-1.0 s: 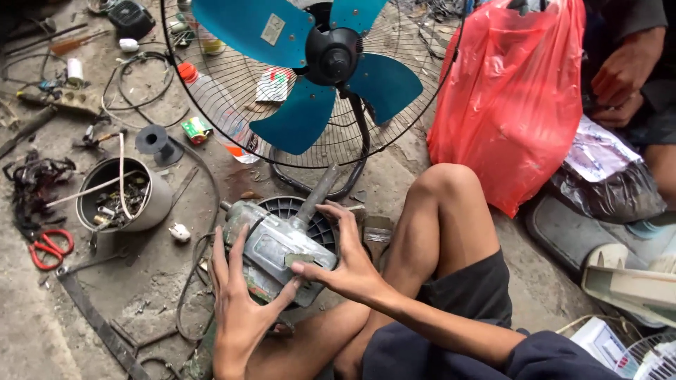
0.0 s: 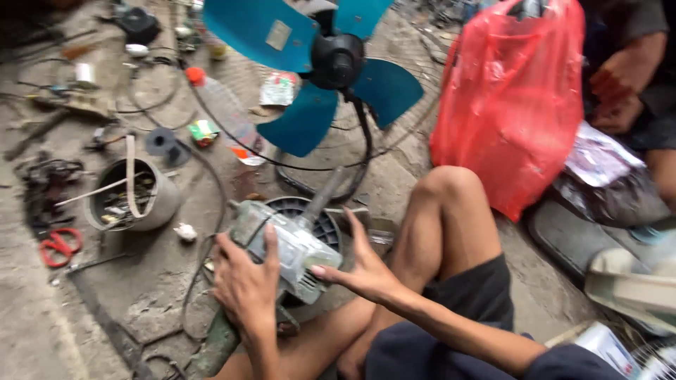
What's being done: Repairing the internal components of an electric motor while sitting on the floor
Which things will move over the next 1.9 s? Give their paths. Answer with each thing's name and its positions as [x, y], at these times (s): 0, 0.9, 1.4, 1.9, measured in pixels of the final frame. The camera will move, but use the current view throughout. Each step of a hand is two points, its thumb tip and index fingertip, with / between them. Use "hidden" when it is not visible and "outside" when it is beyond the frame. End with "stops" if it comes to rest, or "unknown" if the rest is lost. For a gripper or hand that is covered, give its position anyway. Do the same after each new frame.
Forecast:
left hand: [272, 229]/[226, 235] [267, 224]/[243, 228] [265, 219]/[245, 223] [274, 224]/[234, 222]
right hand: [318, 272]/[345, 210] [318, 270]/[343, 214] [311, 251]/[339, 200] [330, 268]/[353, 210]

